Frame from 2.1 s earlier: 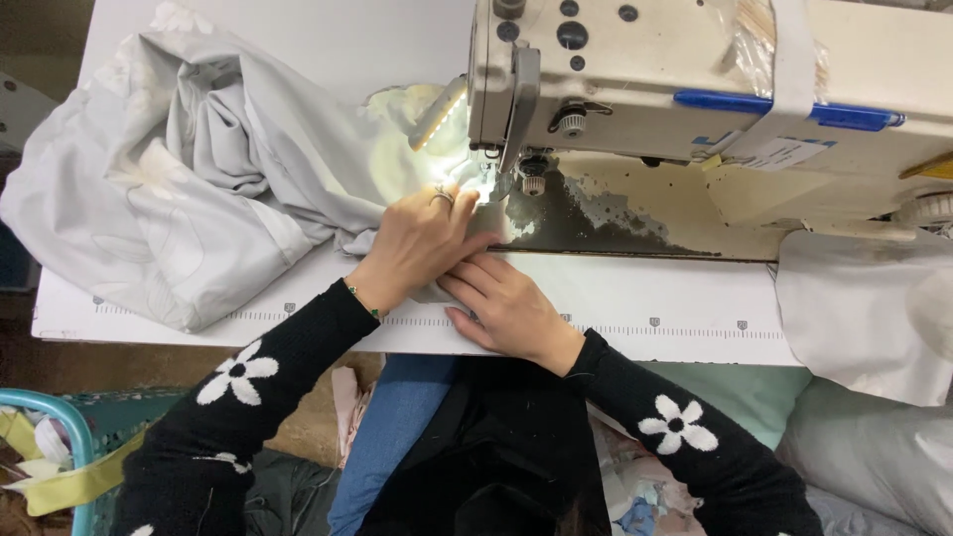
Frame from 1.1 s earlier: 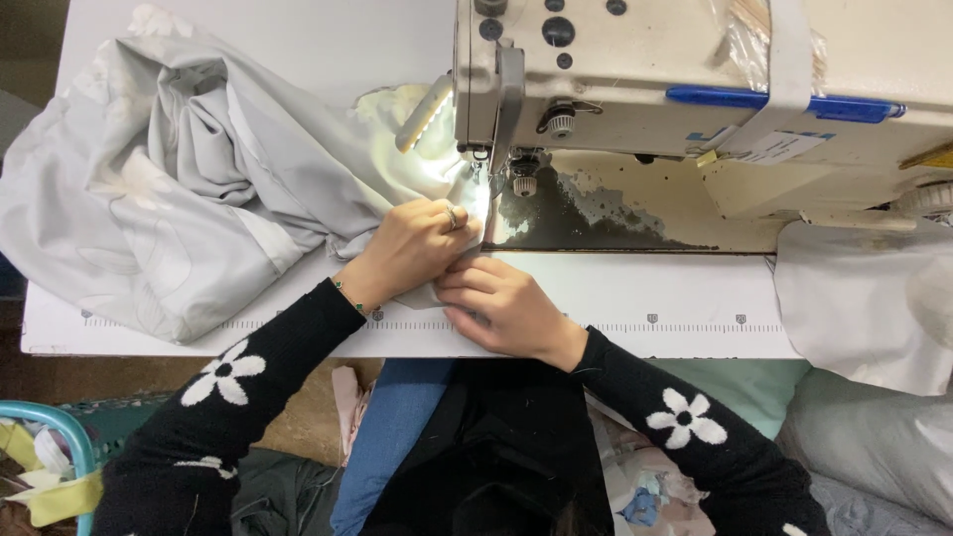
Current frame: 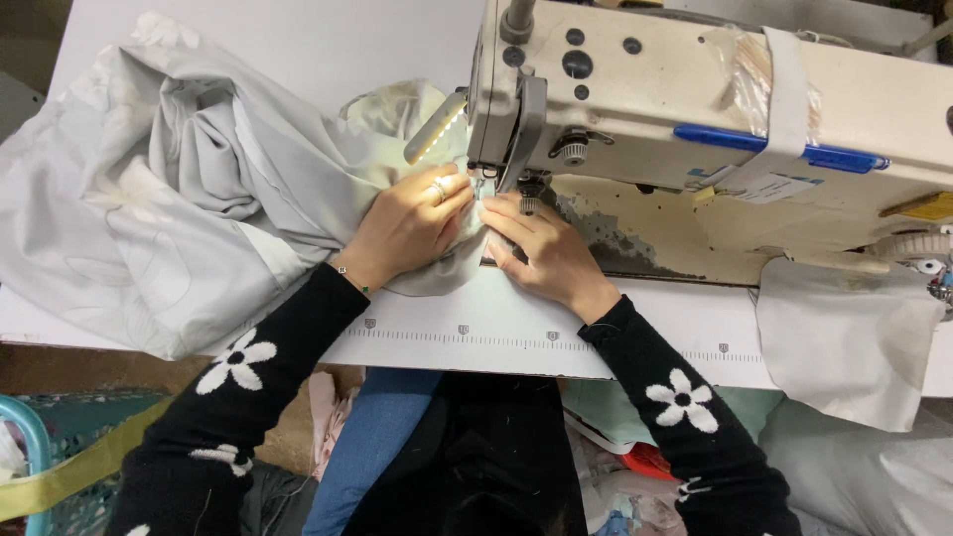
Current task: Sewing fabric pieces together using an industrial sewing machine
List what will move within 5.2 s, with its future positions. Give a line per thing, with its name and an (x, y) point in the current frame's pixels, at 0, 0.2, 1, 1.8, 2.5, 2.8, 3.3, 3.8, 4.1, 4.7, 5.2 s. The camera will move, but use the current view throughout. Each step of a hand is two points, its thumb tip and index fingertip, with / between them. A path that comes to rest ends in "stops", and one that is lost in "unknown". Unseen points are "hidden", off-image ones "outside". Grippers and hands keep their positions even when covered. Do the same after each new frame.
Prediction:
large light gray fabric cover: (223, 194) (217, 200) (310, 152) (277, 177) (287, 177) (291, 169) (303, 160) (311, 157) (308, 158) (292, 160) (281, 166)
left hand: (464, 210)/(473, 194) (421, 253)/(426, 202) unknown
right hand: (488, 244)/(481, 220) (491, 246)/(483, 222) (410, 320)/(421, 276) (457, 244)/(450, 245) (475, 273)/(476, 270) (476, 290)/(480, 288) (476, 295)/(481, 278) (477, 296)/(487, 286) (498, 243)/(487, 228) (489, 251)/(478, 240) (498, 242)/(489, 231)

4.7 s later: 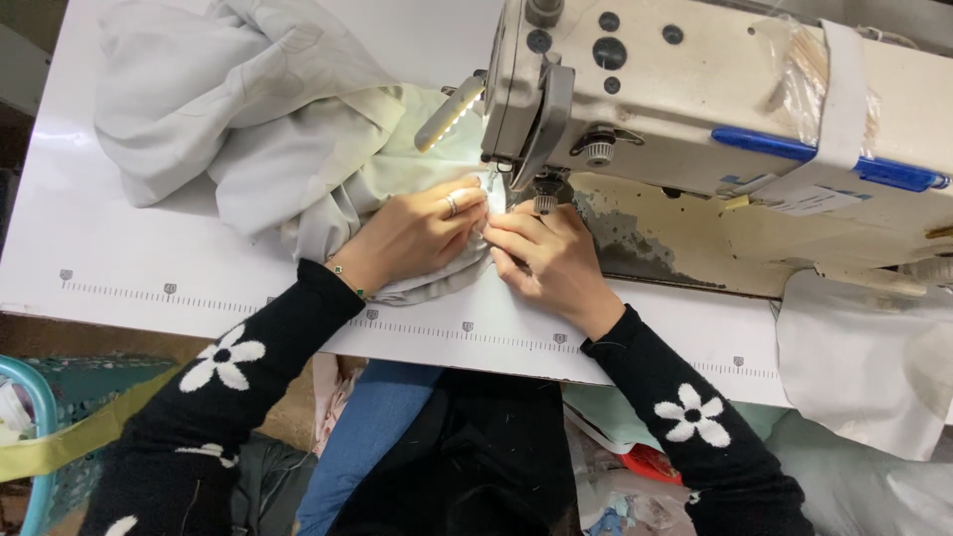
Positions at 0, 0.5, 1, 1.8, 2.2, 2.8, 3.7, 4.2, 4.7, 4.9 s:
large light gray fabric cover: (290, 141) (277, 148) (263, 162) (261, 162) (259, 159) (266, 142) (263, 164) (265, 183) (251, 184) (248, 187)
left hand: (466, 223)/(477, 213) (441, 263)/(446, 245) (381, 314)/(379, 281) (399, 300)/(375, 280) (412, 298)/(379, 297) (460, 220)/(473, 209) (463, 202)/(474, 187) (420, 296)/(412, 269) (396, 282)/(405, 283) (399, 284)/(405, 284)
right hand: (496, 248)/(485, 236) (506, 239)/(497, 227) (454, 230)/(442, 225) (467, 239)/(466, 242) (469, 242)/(463, 244) (498, 231)/(487, 226) (492, 202)/(484, 195) (453, 262)/(446, 245) (447, 242)/(453, 241) (476, 227)/(469, 231)

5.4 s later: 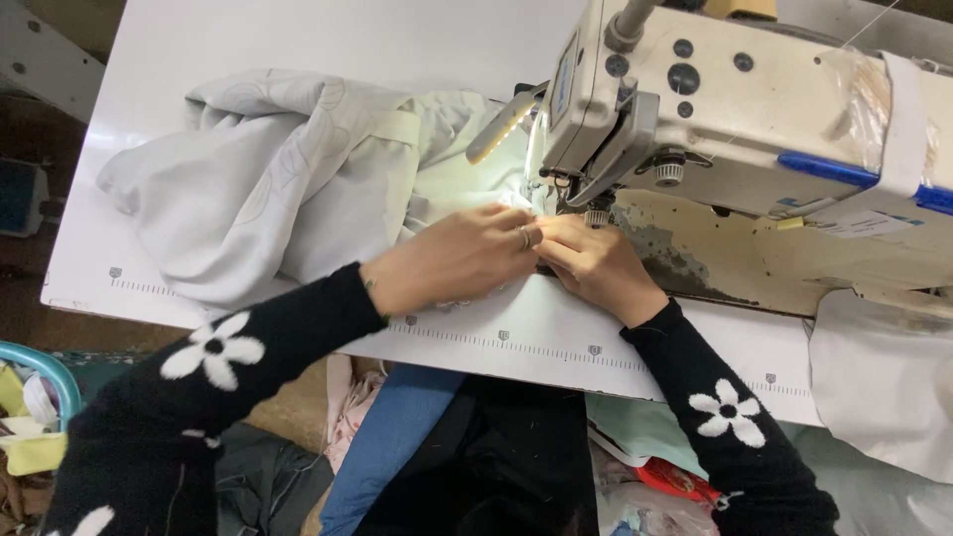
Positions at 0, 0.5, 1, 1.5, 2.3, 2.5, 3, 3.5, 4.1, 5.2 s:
large light gray fabric cover: (320, 186) (324, 180) (322, 200) (317, 213) (298, 210) (312, 214) (307, 219) (308, 225) (323, 235) (325, 241)
left hand: (524, 262)/(520, 256) (519, 218)/(507, 219) (518, 198)/(514, 194) (480, 284)/(473, 255) (501, 236)/(487, 237) (506, 269)/(500, 273) (507, 232)/(511, 217) (511, 229)/(510, 227) (514, 237)/(518, 238) (516, 222)/(511, 209)
right hand: (538, 247)/(531, 248) (542, 251)/(531, 246) (541, 220)/(533, 217) (522, 245)/(517, 235) (514, 250)/(508, 235) (520, 263)/(513, 261) (522, 266)/(523, 265) (526, 264)/(522, 258) (529, 253)/(526, 235) (526, 257)/(526, 236)

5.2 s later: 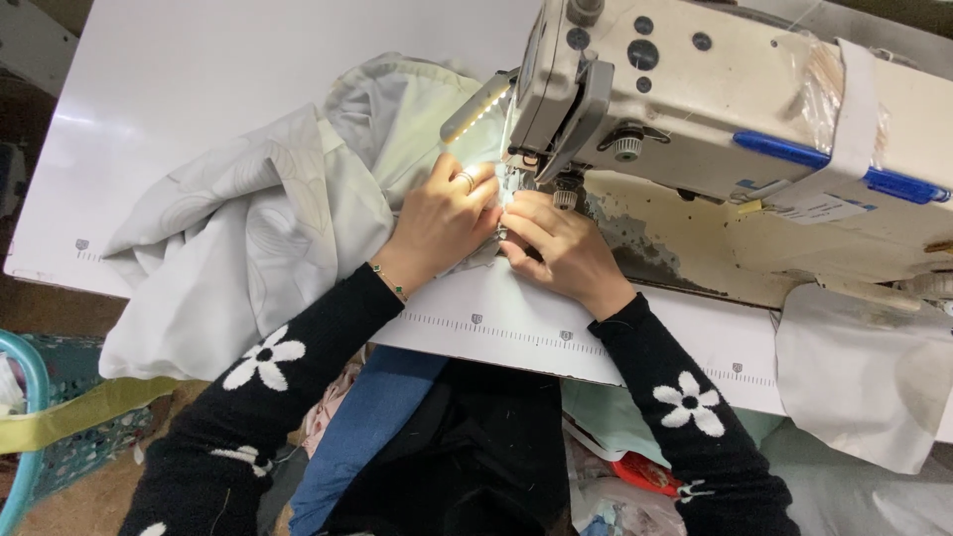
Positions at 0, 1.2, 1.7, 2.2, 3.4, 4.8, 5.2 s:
large light gray fabric cover: (298, 216) (309, 234) (394, 240) (340, 121) (227, 173) (207, 158) (126, 157)
round gray fabric piece: (864, 371) (864, 371) (864, 371) (881, 379) (567, 326) (356, 285) outside
left hand: (494, 207)/(490, 194) (492, 193)/(503, 182) (472, 326)/(460, 254) (343, 181)/(328, 136) (499, 276)/(496, 266) (171, 226)/(180, 212) outside/(18, 92)
right hand: (503, 241)/(503, 220) (513, 224)/(516, 197) (550, 286)/(563, 238) (837, 414)/(845, 412) (561, 382)/(570, 366) (353, 339)/(362, 308) (85, 322)/(68, 194)

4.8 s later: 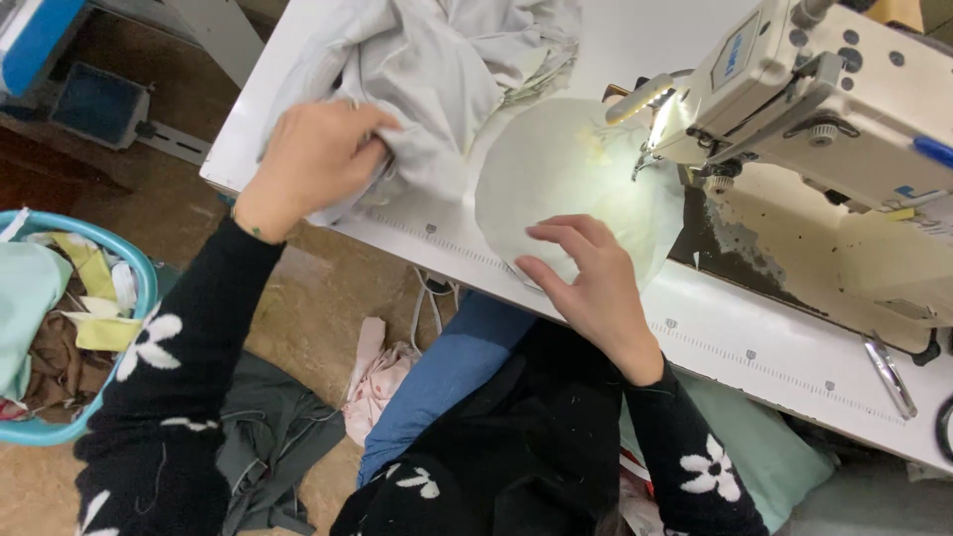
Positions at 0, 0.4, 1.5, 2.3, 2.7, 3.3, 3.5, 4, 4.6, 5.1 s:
large light gray fabric cover: (417, 97) (391, 76) (427, 92) (467, 143) (500, 123) (485, 134) (498, 130) (505, 126) (500, 110) (504, 89)
round gray fabric piece: (578, 194) (562, 238) (562, 238) hidden hidden hidden hidden hidden hidden hidden
left hand: (385, 145)/(393, 135) outside/(369, 6) outside (594, 129)/(572, 132) (612, 151)/(600, 149) (610, 184)/(591, 178) (612, 185)/(592, 178) (616, 182)/(593, 175) (615, 174)/(612, 147) (646, 140)/(636, 113)
right hand: (522, 260)/(532, 236) (405, 172)/(432, 72) (447, 123)/(468, 73) (623, 209)/(621, 197) (624, 227)/(627, 220) (626, 266)/(619, 243) (636, 267)/(626, 239) (638, 278)/(629, 234) (640, 232)/(616, 234) (625, 216)/(604, 207)

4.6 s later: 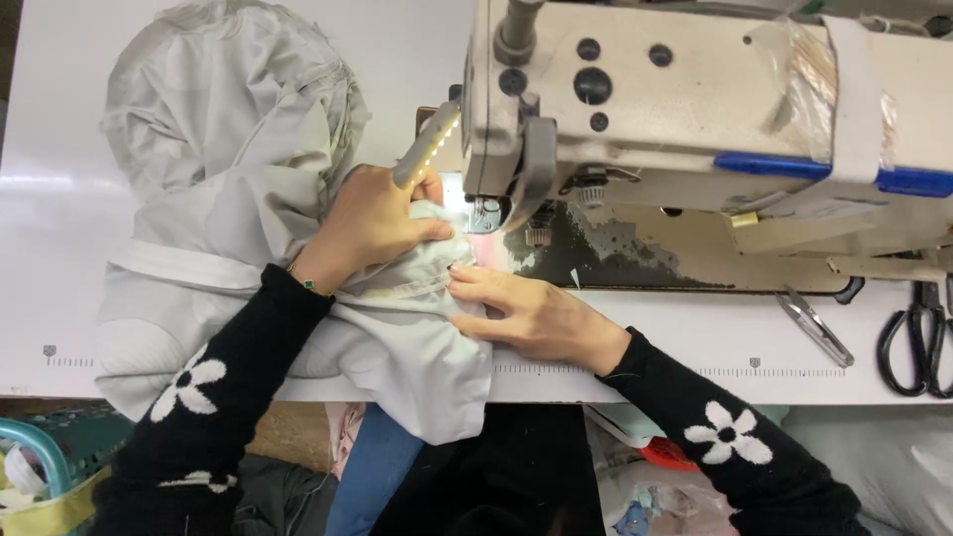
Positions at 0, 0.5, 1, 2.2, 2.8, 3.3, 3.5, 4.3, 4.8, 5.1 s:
large light gray fabric cover: (268, 220) (277, 175) (269, 201) (253, 236) (265, 235) (267, 237) (267, 237) (260, 229) stops
left hand: (447, 234)/(435, 200) (475, 175)/(451, 148) (444, 264)/(462, 238) (395, 270)/(446, 257) (467, 282)/(462, 292) (464, 278)/(453, 293) (461, 281)/(457, 289) (477, 297)/(462, 272) (483, 274)/(469, 246) (450, 263)/(465, 259)
right hand: (478, 318)/(458, 320) (468, 287)/(444, 281) (463, 299)/(452, 286) (417, 369)/(418, 337) (284, 448)/(326, 431) (312, 497)/(319, 419) (329, 491)/(333, 423) (482, 285)/(474, 271) (493, 266)/(484, 245) (461, 342)/(456, 323)

